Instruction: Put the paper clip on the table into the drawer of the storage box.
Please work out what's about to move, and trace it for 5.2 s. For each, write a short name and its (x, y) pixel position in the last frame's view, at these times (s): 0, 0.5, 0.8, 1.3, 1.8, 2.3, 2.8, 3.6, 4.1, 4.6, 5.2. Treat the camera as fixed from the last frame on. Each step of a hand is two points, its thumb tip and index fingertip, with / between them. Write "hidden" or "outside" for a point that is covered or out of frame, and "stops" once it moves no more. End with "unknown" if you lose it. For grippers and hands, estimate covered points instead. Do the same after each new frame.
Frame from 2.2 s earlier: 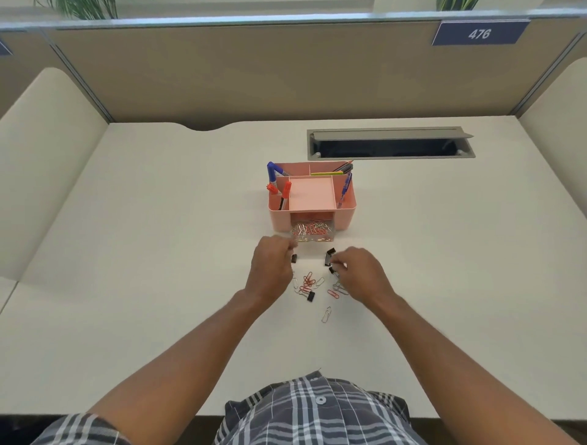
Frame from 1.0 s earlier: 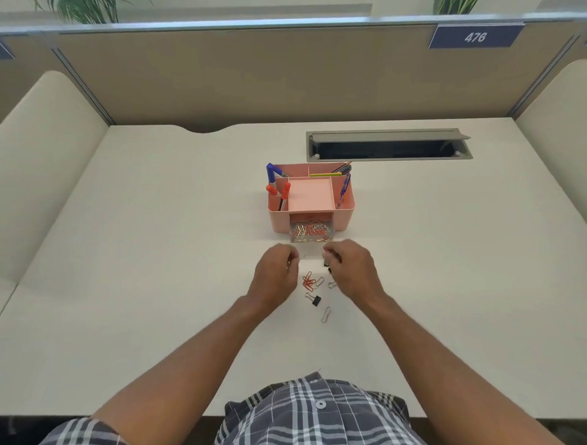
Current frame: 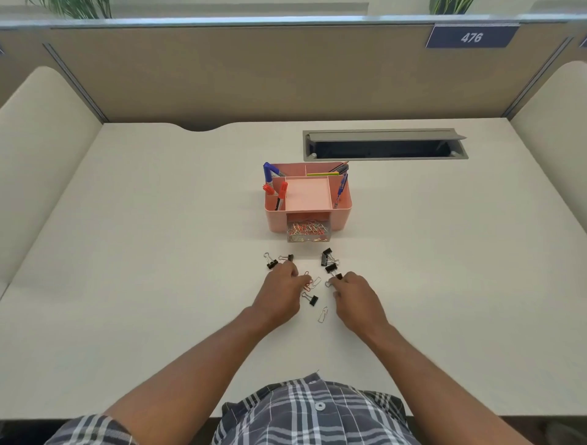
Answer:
black binder clip: (313, 300) (313, 300) (313, 300) (313, 300) (313, 300) (313, 300) (313, 300) (313, 300) (313, 300) (312, 300) (302, 289)
black binder clip: (331, 268) (331, 268) (331, 268) (331, 268) (331, 268) (331, 268) (331, 268) (331, 268) (331, 268) (328, 281) (328, 280)
black binder clip: (339, 276) (339, 276) (339, 276) (339, 276) (339, 276) (339, 276) (339, 276) (339, 276) (339, 276) (336, 288) (331, 286)
bunch of red paper clips: (307, 284) (301, 284) (298, 284) (295, 282) (294, 251) (296, 228) hidden hidden hidden hidden hidden
long pink paper clip: (323, 315) (323, 315) (323, 299) (320, 274) (317, 245) hidden hidden hidden hidden hidden hidden
pale paper clip: (316, 282) (316, 282) (316, 282) (315, 284) (315, 247) hidden hidden hidden hidden hidden hidden
red paper clip: hidden (299, 274) (299, 274) (299, 274) (299, 274) (299, 274) (299, 278) (311, 223) hidden hidden hidden
red paper clip: hidden hidden hidden hidden (293, 286) (293, 286) (295, 287) (301, 225) hidden hidden hidden
left hand: (297, 284)/(307, 277) (293, 283)/(295, 286) (291, 285)/(290, 289) (288, 282)/(287, 290) (285, 252)/(288, 258) (287, 227)/(292, 230) (293, 286)/(291, 285) (293, 218)/(300, 218) (282, 242)/(289, 233) (312, 303)/(309, 296) (297, 290)/(295, 292)
right hand: (341, 292)/(332, 285) (331, 298)/(329, 293) (326, 296)/(326, 297) (326, 284)/(322, 285) (320, 248)/(317, 253) (321, 229)/(312, 222) (307, 278)/(302, 277) (318, 216)/(312, 218) (354, 266)/(349, 256) (335, 288)/(335, 284) (325, 263)/(327, 258)

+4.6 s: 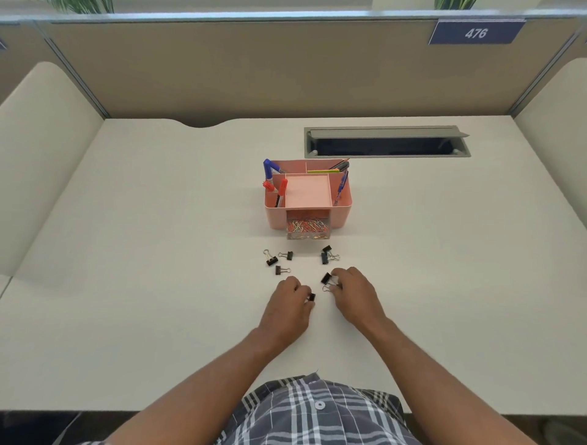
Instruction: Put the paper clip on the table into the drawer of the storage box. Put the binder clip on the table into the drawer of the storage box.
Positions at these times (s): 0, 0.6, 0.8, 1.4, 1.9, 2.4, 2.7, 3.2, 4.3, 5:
clear upper drawer: (308, 228) (308, 228) (308, 228) (308, 228) (308, 228) (308, 228) (307, 223) (307, 213) stops
clear lower drawer: hidden hidden hidden hidden hidden hidden hidden (307, 223) (300, 222) (308, 236)
black binder clip: (279, 270) (279, 270) (279, 270) (279, 270) (281, 271) (291, 295) stops
black binder clip: (311, 297) (300, 286) stops
black binder clip: (325, 258) (323, 256) (325, 255) (306, 273) stops
black binder clip: (334, 285) (329, 283) (327, 282) (315, 277) stops
left hand: (311, 300)/(308, 293) (296, 287)/(294, 289) (296, 286)/(294, 290) (272, 279)/(270, 265) (272, 286)/(276, 270) (283, 250)/(261, 222) (296, 227)/(274, 203) (282, 220)/(261, 207) (287, 257)/(286, 242) (277, 260)/(278, 246)
right hand: (334, 285)/(334, 281) (325, 260)/(326, 255) (326, 260)/(328, 255) (358, 265)/(350, 258) (341, 275)/(339, 261) (326, 247)/(350, 222) (325, 233)/(338, 205) (331, 221)/(352, 213) (315, 236)/(310, 224) (335, 253)/(331, 245)

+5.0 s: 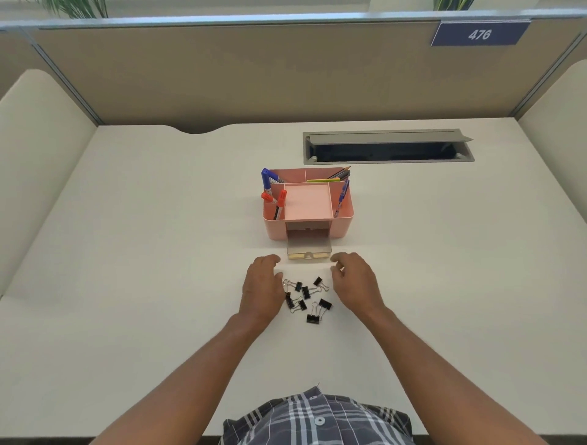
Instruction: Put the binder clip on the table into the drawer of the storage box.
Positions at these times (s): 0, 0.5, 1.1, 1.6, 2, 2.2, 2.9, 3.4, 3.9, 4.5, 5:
black binder clip: (288, 296) (288, 296) (288, 296) (288, 296) (283, 296) (286, 293) (282, 288) (301, 240) (296, 243) stops
black binder clip: (298, 286) (298, 286) (302, 252) (303, 249) (303, 249) (303, 249) (303, 249) (303, 249) (303, 249) (303, 249) hidden
black binder clip: (290, 304) (290, 304) (290, 304) (290, 304) (290, 304) (290, 304) (290, 304) (290, 304) (291, 318) (288, 291) (301, 248)
black binder clip: (318, 282) (321, 283) (332, 241) (329, 239) (311, 244) (311, 244) (311, 244) (311, 244) (311, 244) (311, 244) hidden
black binder clip: (305, 293) (305, 293) (305, 293) (305, 293) (310, 285) (310, 284) (316, 281) (313, 239) (315, 248) (315, 248) hidden
black binder clip: (325, 305) (325, 305) (325, 305) (325, 305) (325, 305) (325, 305) (325, 305) (325, 305) (325, 305) (336, 293) (327, 244)
left hand: (277, 273)/(277, 259) (293, 284)/(293, 279) (288, 254)/(297, 252) (291, 241)/(297, 236) (290, 295)/(274, 293) (282, 292)/(279, 293) (284, 292)/(279, 287) (303, 247)/(298, 241) (291, 314)/(297, 295) (280, 295)/(287, 273) (295, 251)/(297, 230)
right hand: (337, 266)/(332, 257) (322, 282)/(322, 278) (331, 247)/(327, 238) (323, 237)/(321, 231) (311, 290)/(313, 281) (314, 286)/(313, 280) (318, 284)/(317, 278) (324, 242)/(318, 240) (334, 308)/(316, 294) (335, 296)/(334, 294) (328, 246)/(321, 243)

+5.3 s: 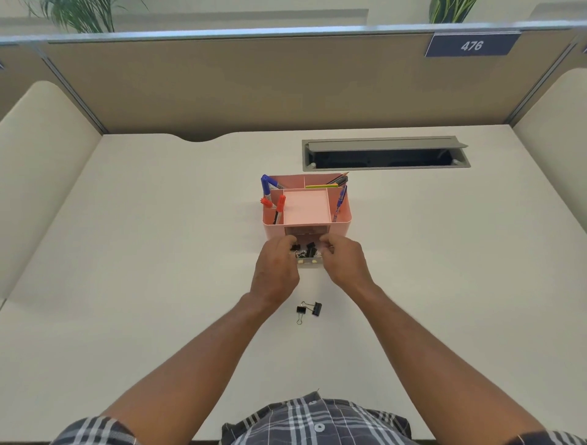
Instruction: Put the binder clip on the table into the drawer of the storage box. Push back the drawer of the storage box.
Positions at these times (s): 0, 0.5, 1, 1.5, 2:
clear lower drawer: (308, 253) (308, 253) (308, 253) (308, 253) (306, 237)
black binder clip: (301, 310) (303, 304) (309, 246) hidden hidden
black binder clip: (316, 309) (320, 308) (321, 247) hidden hidden
left hand: (290, 256)/(295, 242) (296, 306)/(299, 307) (305, 252)/(312, 241) (284, 265)/(262, 238) (290, 247)/(273, 219)
right hand: (327, 247)/(318, 247) (319, 308)/(321, 306) (324, 246)/(317, 241) (334, 263)/(350, 239) (321, 246)/(339, 222)

